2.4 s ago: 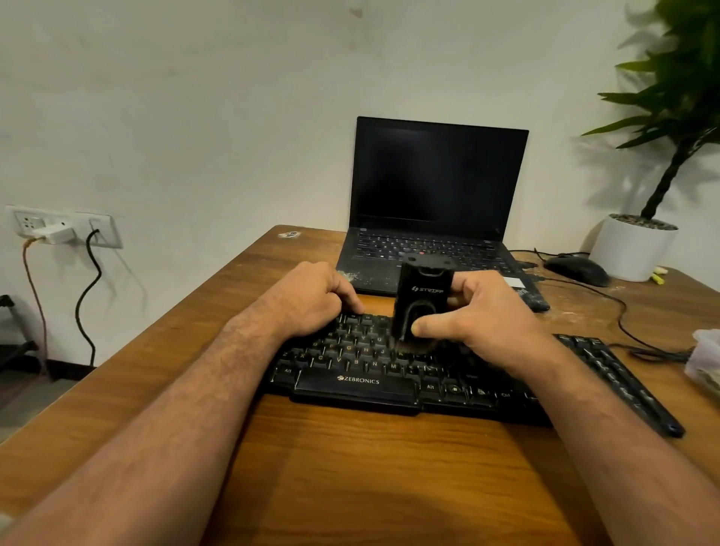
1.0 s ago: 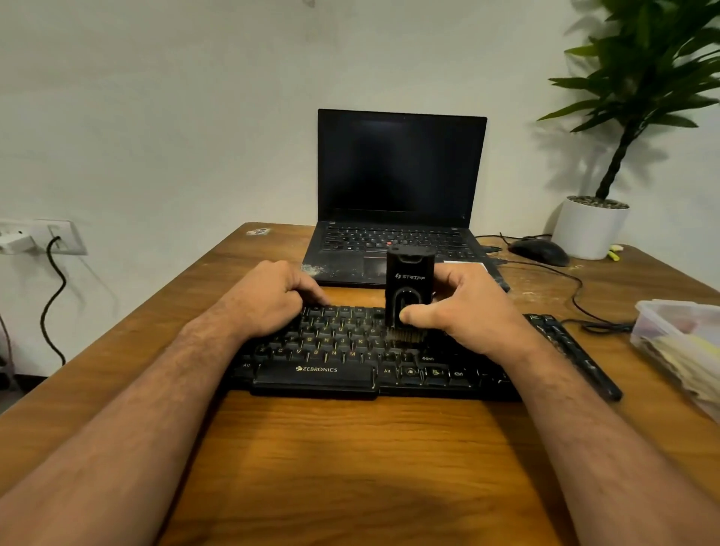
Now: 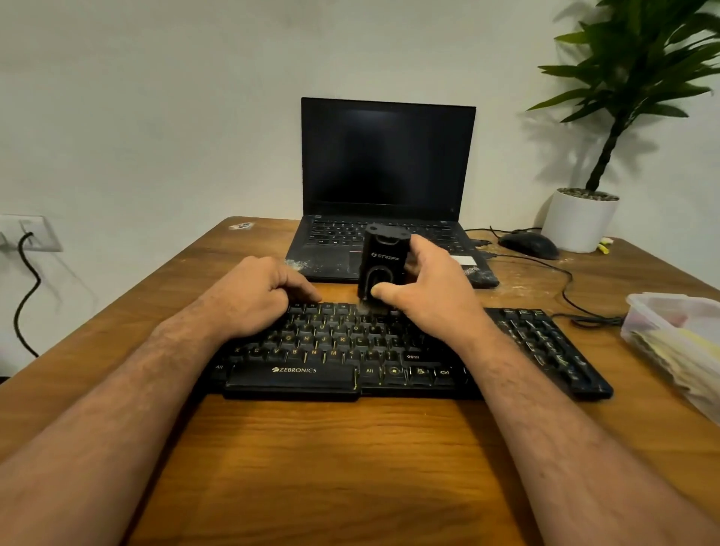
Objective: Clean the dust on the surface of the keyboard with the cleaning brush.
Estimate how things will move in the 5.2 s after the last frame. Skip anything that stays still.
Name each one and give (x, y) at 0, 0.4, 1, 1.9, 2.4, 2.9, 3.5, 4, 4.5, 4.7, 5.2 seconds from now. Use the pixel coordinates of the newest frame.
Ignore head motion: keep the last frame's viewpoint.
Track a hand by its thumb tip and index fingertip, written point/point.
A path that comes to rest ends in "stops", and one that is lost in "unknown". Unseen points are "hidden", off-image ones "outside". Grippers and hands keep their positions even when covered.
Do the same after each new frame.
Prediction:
black cleaning brush: (384, 267) (415, 268) (424, 275) (390, 300) (409, 284) (391, 309) (441, 315) (456, 313) (402, 294) (398, 287) (416, 277)
left hand: (277, 289)/(324, 292) (278, 291)/(324, 294) (360, 360)/(371, 279) (363, 396)/(369, 277) (380, 365)/(373, 282) (360, 403)/(388, 301) (365, 402)/(374, 269) (367, 399)/(371, 268) (370, 401)/(380, 279) (370, 402)/(382, 280) (376, 387)/(372, 266)
right hand: (375, 287)/(383, 243) (404, 288)/(414, 246) (409, 296)/(413, 262) (380, 332)/(373, 292) (397, 312)/(396, 278) (393, 339)/(379, 291) (448, 351)/(422, 307) (467, 350)/(439, 312) (392, 321)/(386, 282) (389, 316)/(383, 279) (401, 299)/(406, 261)

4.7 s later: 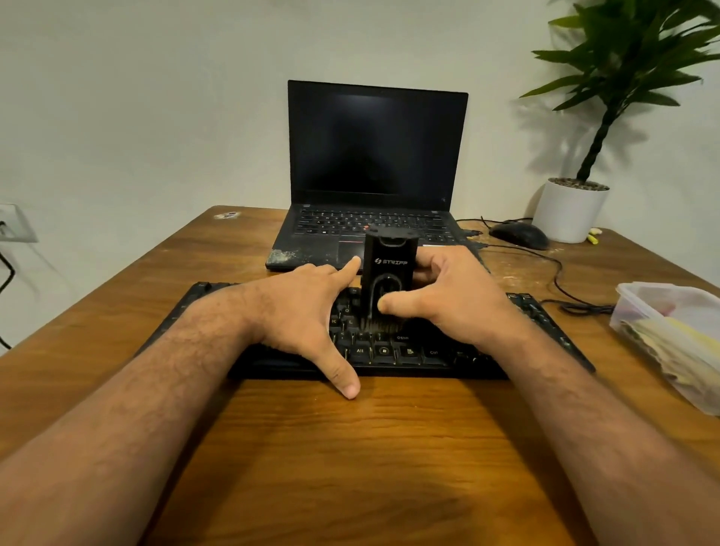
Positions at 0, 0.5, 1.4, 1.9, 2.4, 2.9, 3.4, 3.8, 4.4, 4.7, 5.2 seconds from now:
black cleaning brush: (388, 277) (407, 267) (432, 274) (431, 286) (440, 289) (420, 268) (422, 254) (405, 262) (453, 241) (465, 247) (465, 255)
black external keyboard: (363, 332) (363, 332) (363, 332) (363, 332) (363, 332) (363, 332) (363, 332) (366, 329) (361, 329) (379, 326) (370, 319)
left hand: (358, 395)/(372, 270) (365, 379)/(362, 256) (375, 383)/(380, 279) (377, 380)/(384, 282) (374, 380)/(382, 285) (375, 381)/(385, 281) (375, 380)/(385, 278) (376, 379)/(386, 279) (436, 350)/(425, 296) (431, 386)/(429, 268) (439, 386)/(423, 274)
right hand: (379, 306)/(373, 268) (391, 289)/(396, 250) (426, 307)/(417, 266) (430, 321)/(417, 280) (441, 322)/(424, 285) (408, 296)/(414, 259) (408, 279)/(414, 242) (395, 280)/(398, 244) (445, 262)/(449, 221) (456, 265)/(464, 218) (456, 274)/(458, 239)

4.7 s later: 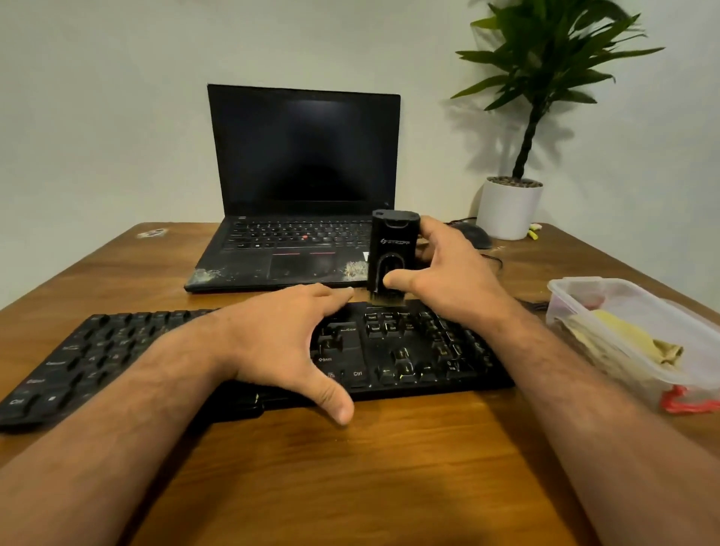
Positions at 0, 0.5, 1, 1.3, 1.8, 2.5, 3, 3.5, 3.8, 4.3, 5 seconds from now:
black cleaning brush: (393, 254) (395, 262) (386, 267) (388, 268) (397, 263) (379, 279) (403, 265) (400, 263) (404, 263) (388, 281) (410, 263)
left hand: (352, 414)/(358, 280) (357, 416)/(353, 286) (354, 414)/(355, 289) (354, 412)/(353, 288) (354, 405)/(357, 294) (354, 392)/(345, 284) stops
right hand: (384, 274)/(391, 224) (386, 283)/(389, 246) (378, 288)/(379, 247) (379, 295)/(377, 256) (388, 287)/(385, 247) (373, 306)/(364, 264) (395, 290)/(391, 250) (388, 285)/(391, 246) (393, 285)/(394, 247) (386, 314)/(372, 272) (400, 290)/(397, 251)

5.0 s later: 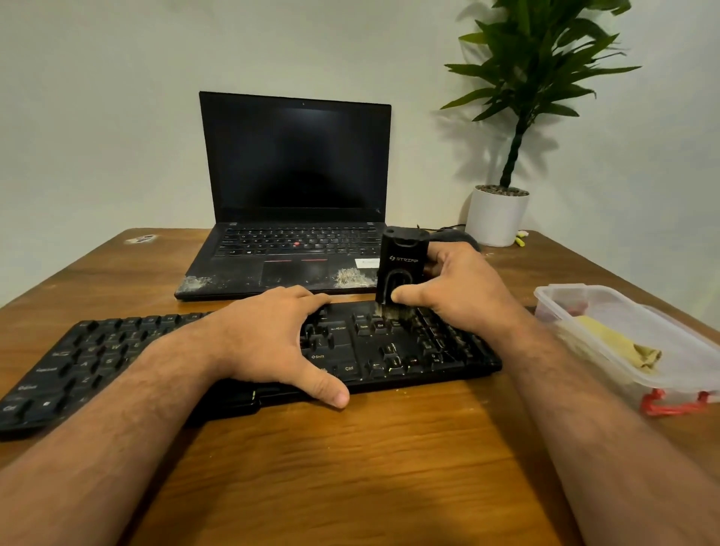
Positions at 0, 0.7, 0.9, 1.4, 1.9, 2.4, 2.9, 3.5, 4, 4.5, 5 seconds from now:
black cleaning brush: (402, 270) (381, 270) (374, 278) (381, 266) (385, 262) (385, 270) (412, 256) (387, 270) (383, 284) (375, 304) (399, 307)
left hand: (347, 402)/(337, 290) (347, 404)/(336, 291) (346, 401)/(333, 290) (346, 402)/(336, 291) (347, 402)/(339, 293) (346, 401)/(336, 291) (345, 403)/(335, 291) (344, 396)/(333, 287) (335, 391)/(325, 284) stops
right hand: (392, 297)/(389, 258) (367, 294)/(369, 255) (366, 303)/(363, 263) (372, 287)/(375, 251) (375, 283)/(381, 245) (378, 293)/(378, 254) (400, 275)/(409, 239) (381, 296)/(377, 257) (377, 316)/(365, 271) (368, 336)/(361, 290) (402, 337)/(383, 300)

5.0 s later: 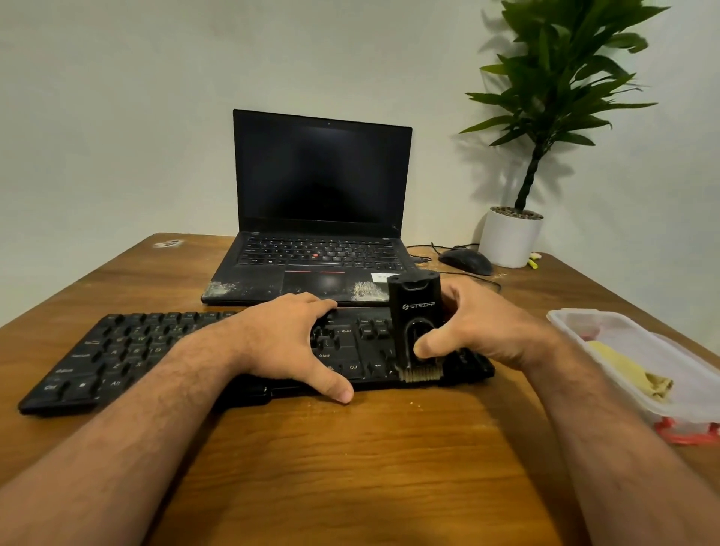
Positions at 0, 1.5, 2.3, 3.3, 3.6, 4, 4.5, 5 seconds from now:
black cleaning brush: (416, 323) (436, 276) (440, 274) (439, 282) (456, 277) (457, 277) (458, 280) (460, 283)
left hand: (349, 400)/(340, 296) (367, 402)/(354, 294) (367, 406)/(357, 293) (363, 407)/(352, 289) stops
right hand: (418, 352)/(402, 315) (427, 291)/(440, 257) (429, 291)/(444, 255) (443, 304)/(447, 251) (458, 301)/(464, 246) (457, 299)/(464, 246) (459, 301)/(456, 255) (462, 305)/(460, 259)

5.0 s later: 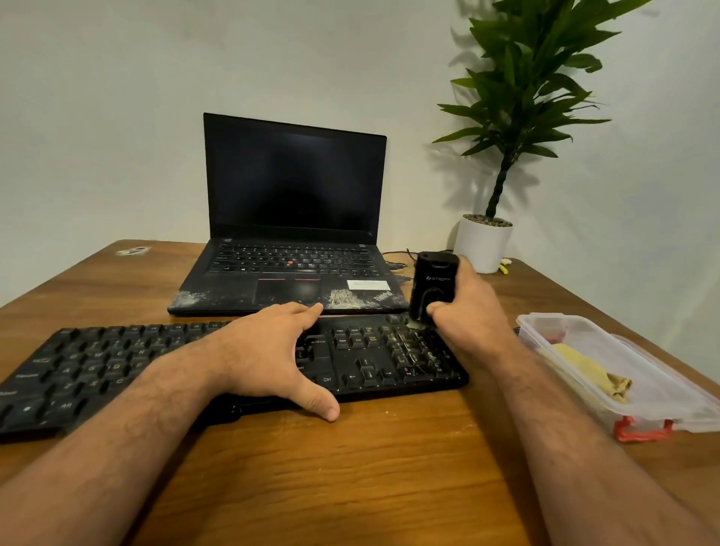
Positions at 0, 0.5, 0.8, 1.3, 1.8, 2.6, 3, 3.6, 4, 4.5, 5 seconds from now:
black cleaning brush: (433, 289) (434, 289) (437, 295) (443, 295) (439, 296) (421, 308) (453, 299) (454, 304) (414, 308) (413, 313) (410, 320)
right hand: (436, 312)/(433, 265) (431, 311)/(432, 264) (431, 320)/(437, 269) (441, 319)/(446, 266) (439, 321)/(445, 267) (423, 328)/(421, 271) (450, 322)/(456, 269) (456, 328)/(450, 275) (413, 331)/(408, 275) (414, 336)/(404, 282) (408, 344)/(399, 286)

